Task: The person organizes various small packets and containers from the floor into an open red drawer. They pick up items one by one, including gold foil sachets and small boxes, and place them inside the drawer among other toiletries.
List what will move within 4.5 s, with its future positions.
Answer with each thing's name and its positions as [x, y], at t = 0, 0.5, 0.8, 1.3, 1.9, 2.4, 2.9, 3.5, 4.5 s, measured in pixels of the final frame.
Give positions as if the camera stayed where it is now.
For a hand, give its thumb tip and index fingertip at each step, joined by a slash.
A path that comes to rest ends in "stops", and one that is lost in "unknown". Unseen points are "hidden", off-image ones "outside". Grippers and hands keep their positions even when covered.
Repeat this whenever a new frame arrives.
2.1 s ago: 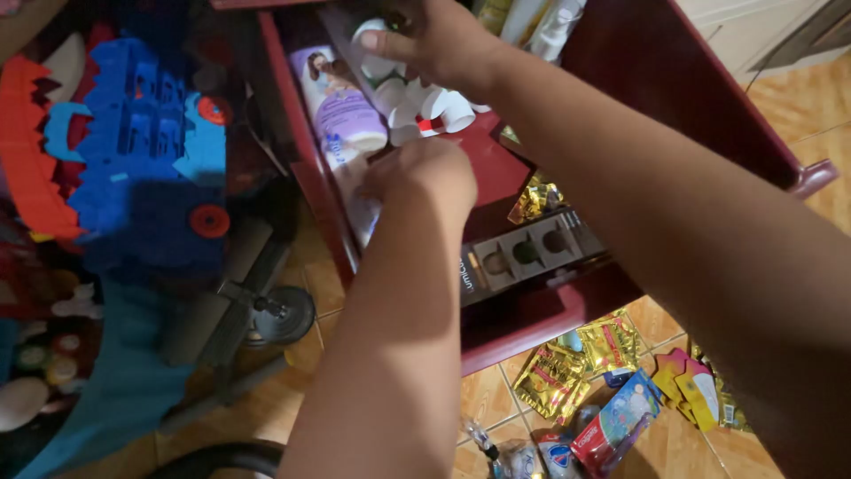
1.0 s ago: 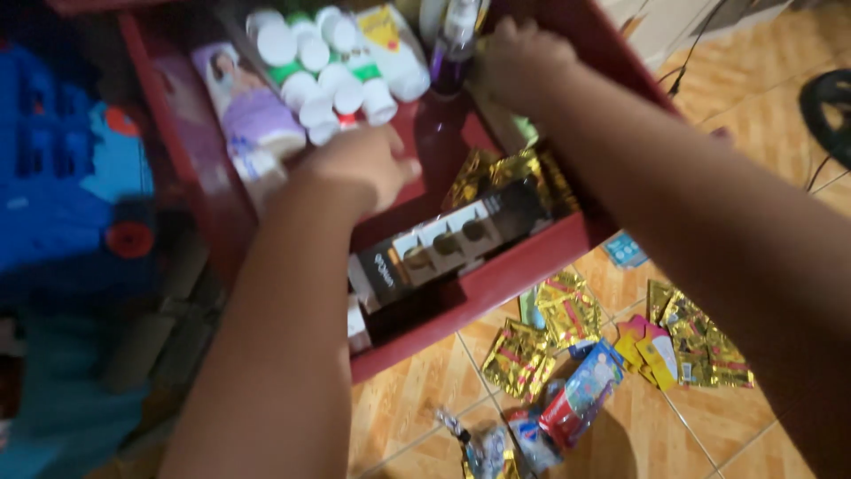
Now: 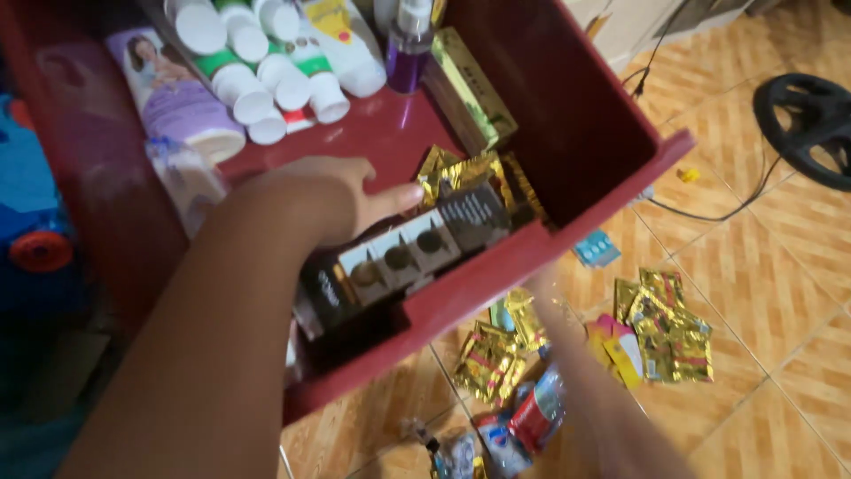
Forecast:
dark blue plastic packet: [541, 331] [530, 306] [523, 291] [690, 51] [347, 173] [391, 245] [298, 253] hidden [325, 244]
left hand: [414, 192]/[362, 173] [410, 164]/[358, 147] [406, 156]/[359, 150] [363, 97]/[359, 100] outside outside [319, 83]/[302, 117] [289, 257]/[287, 251] [279, 154]/[325, 141]
right hand: [534, 278]/[536, 269] [472, 291]/[472, 282] [527, 294]/[516, 278] [834, 2]/outside [426, 139]/[435, 139] [364, 273]/[323, 249] [404, 253]/[395, 234] [323, 292]/[280, 275] [367, 248]/[355, 234]

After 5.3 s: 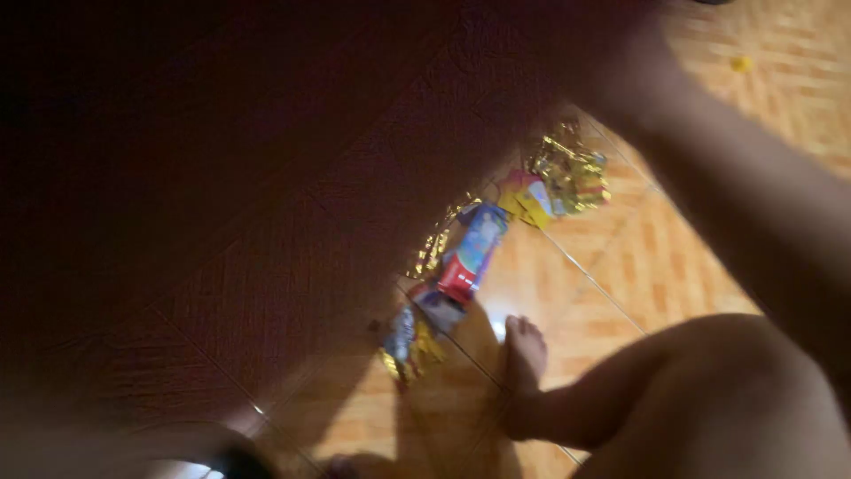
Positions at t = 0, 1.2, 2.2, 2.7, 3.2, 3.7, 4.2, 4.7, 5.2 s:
blue and red Colgate toothbrush pack: [472, 251] [483, 250] [395, 282] [420, 254] [477, 203] [549, 44] outside outside outside
pink Oral-B toothbrush pack: [436, 158] [436, 158] [463, 169] [509, 168] [588, 156] [617, 72] outside outside outside
left hand: [340, 178]/[322, 177] [480, 285]/[469, 271] [412, 305]/[400, 289] [432, 269]/[413, 254] [488, 220]/[467, 201] [643, 144]/[569, 100] outside [478, 44]/[467, 10] [414, 63]/[414, 46]
right hand: [479, 18]/[492, 8] [514, 234]/[511, 225] [475, 230]/[495, 193] [528, 230]/[525, 186] [577, 232]/[609, 179] [610, 199]/[657, 126] outside outside outside

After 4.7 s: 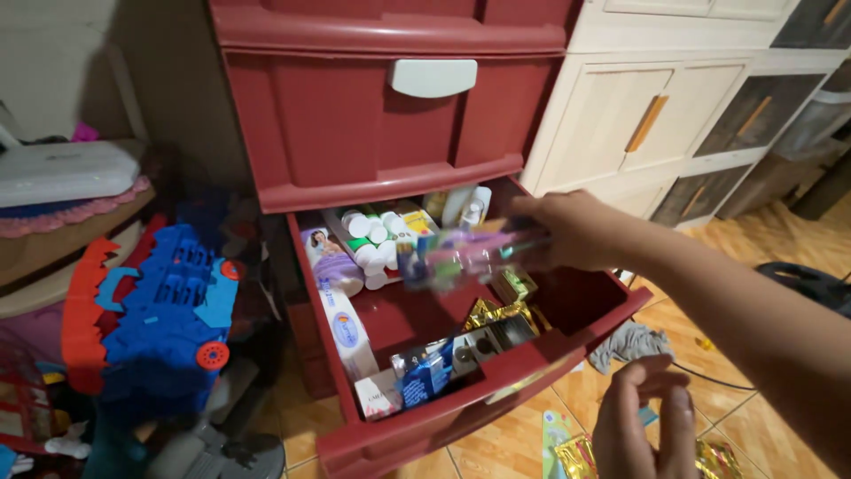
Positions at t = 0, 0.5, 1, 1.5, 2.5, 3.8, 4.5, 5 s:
blue and red Colgate toothbrush pack: [459, 263] [447, 250] [445, 313] [449, 270] [442, 321] hidden hidden hidden
pink Oral-B toothbrush pack: [476, 253] [464, 245] [444, 302] [453, 239] [444, 314] stops
green baby toothbrush pack: [555, 442] [555, 442] [555, 442] [555, 442] [555, 442] [555, 442] outside outside
left hand: [676, 397]/[666, 371] [616, 385]/[612, 371] [590, 396]/[578, 374] [593, 397]/[588, 379] [594, 400]/[593, 386] [824, 457]/[816, 408] outside outside
right hand: [521, 268]/[508, 222] [521, 256]/[506, 244] [467, 281]/[446, 274] [495, 238]/[470, 229] [480, 305]/[441, 257] [713, 415]/[703, 396] outside outside

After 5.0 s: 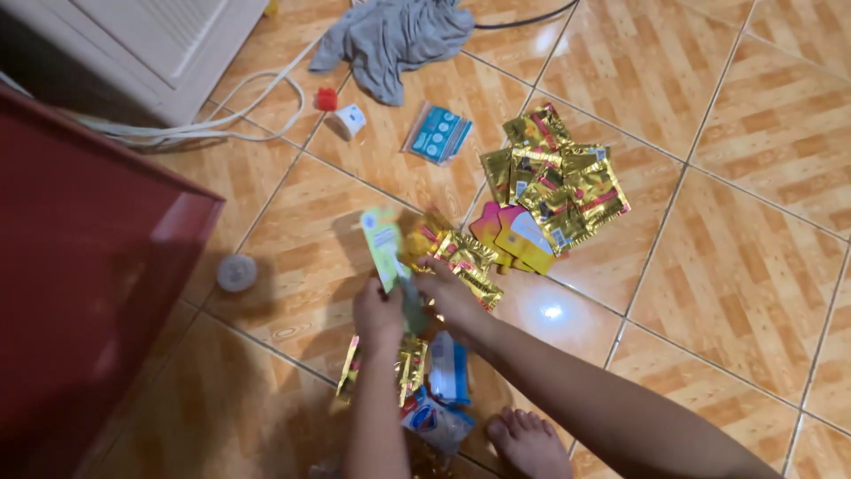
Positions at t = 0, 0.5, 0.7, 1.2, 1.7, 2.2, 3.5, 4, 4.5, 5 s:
green baby toothbrush pack: [392, 266] outside outside outside outside outside outside outside stops
small round lilac container: [237, 273] hidden hidden hidden hidden hidden [359, 401] hidden outside outside
right hand: [416, 284]/[418, 259] [487, 321]/[471, 293] [381, 425]/[332, 393] unknown

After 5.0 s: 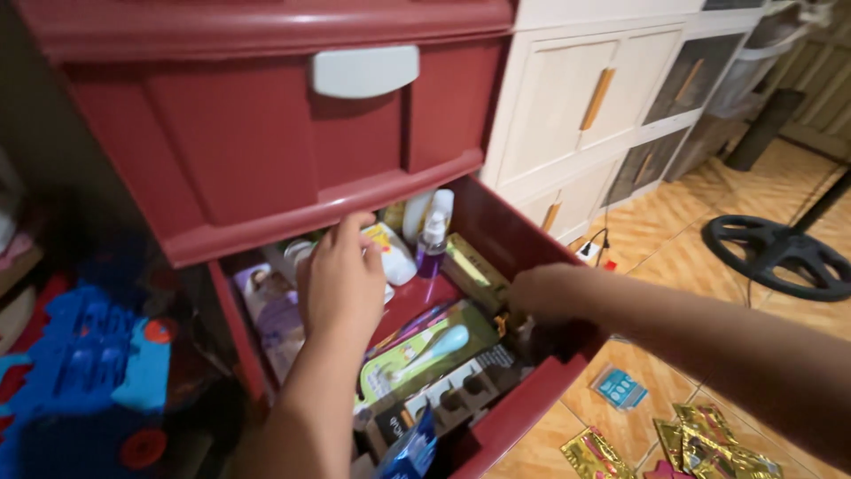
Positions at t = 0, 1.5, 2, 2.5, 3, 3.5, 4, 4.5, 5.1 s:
green baby toothbrush pack: [425, 354] [425, 354] [433, 339] [403, 350] stops
small round lilac container: [523, 326] hidden hidden [523, 352] [523, 352] hidden hidden hidden hidden
bunch of gold keratin sachets: [505, 323] [531, 339] [521, 294] [388, 256] [373, 225] [388, 313] [402, 295] [418, 253] [394, 234]
left hand: [372, 247]/[369, 221] [391, 276]/[380, 258] [398, 384]/[390, 332] [346, 236]/[338, 252] [359, 228]/[347, 224] [386, 345]/[361, 334] [390, 338]/[377, 343] [413, 358]/[374, 332] [347, 322]/[334, 330]
right hand: [534, 326]/[519, 333] [508, 337]/[508, 330] [529, 285]/[519, 276] [412, 239]/[413, 236] [405, 224]/[401, 209] [405, 317]/[387, 304] [402, 332]/[387, 310] [471, 285]/[462, 272] [507, 276]/[505, 255]

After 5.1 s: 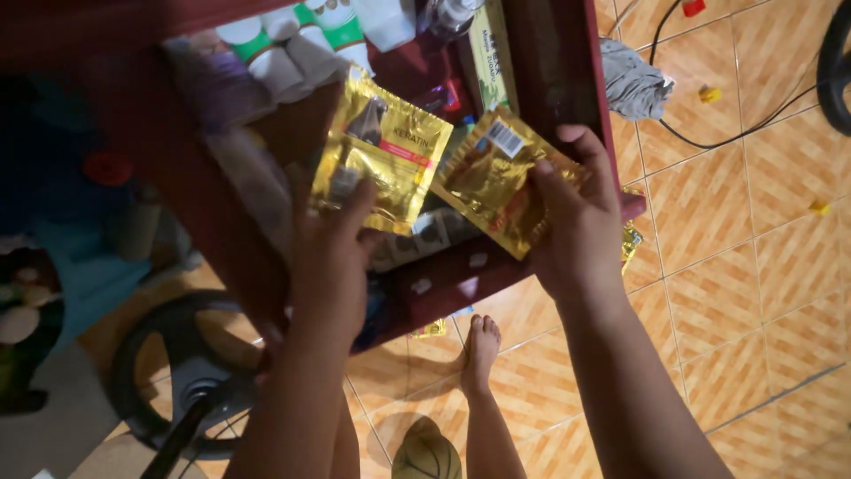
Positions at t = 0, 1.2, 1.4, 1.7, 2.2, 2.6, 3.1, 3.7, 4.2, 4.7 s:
bunch of gold keratin sachets: [439, 166] [529, 202] [526, 189] [504, 195] [482, 202] [461, 164] [609, 95] [570, 100] [594, 89] [619, 76]
left hand: [364, 191]/[347, 165] [498, 204]/[454, 162] [499, 194]/[457, 154] [474, 203]/[443, 175] [513, 236]/[423, 192] [485, 223]/[404, 168] [513, 170]/[515, 150] [508, 133]/[517, 109] [493, 83]/[503, 54] [543, 106]/[541, 104]
right hand: [541, 172]/[553, 141] [595, 121]/[586, 65] [702, 98]/[619, 101] [537, 191]/[521, 156] [538, 181]/[503, 148] [555, 207]/[531, 133] [634, 127]/[629, 85] [599, 120]/[608, 75] [612, 110]/[646, 39] [639, 118]/[615, 90]

